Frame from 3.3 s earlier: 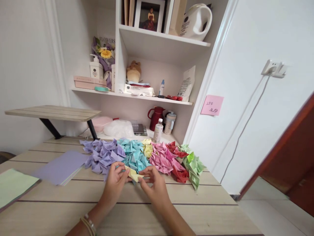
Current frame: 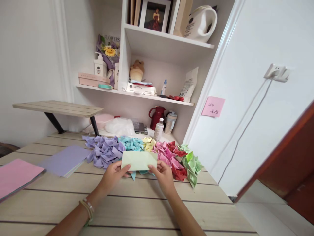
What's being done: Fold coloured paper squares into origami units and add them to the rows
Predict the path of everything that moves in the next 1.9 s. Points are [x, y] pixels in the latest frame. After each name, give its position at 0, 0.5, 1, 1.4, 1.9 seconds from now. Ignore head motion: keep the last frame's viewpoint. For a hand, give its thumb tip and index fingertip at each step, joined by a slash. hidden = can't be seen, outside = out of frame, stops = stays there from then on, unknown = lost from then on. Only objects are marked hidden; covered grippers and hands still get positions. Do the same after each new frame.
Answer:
left hand: [132, 166]/[130, 162] [132, 165]/[134, 162] [136, 168]/[128, 155] [134, 166]/[135, 168] [135, 172]/[134, 169]
right hand: [151, 166]/[152, 166] [142, 178]/[139, 163] [147, 167]/[148, 161] [145, 172]/[146, 161] [146, 170]/[147, 169]

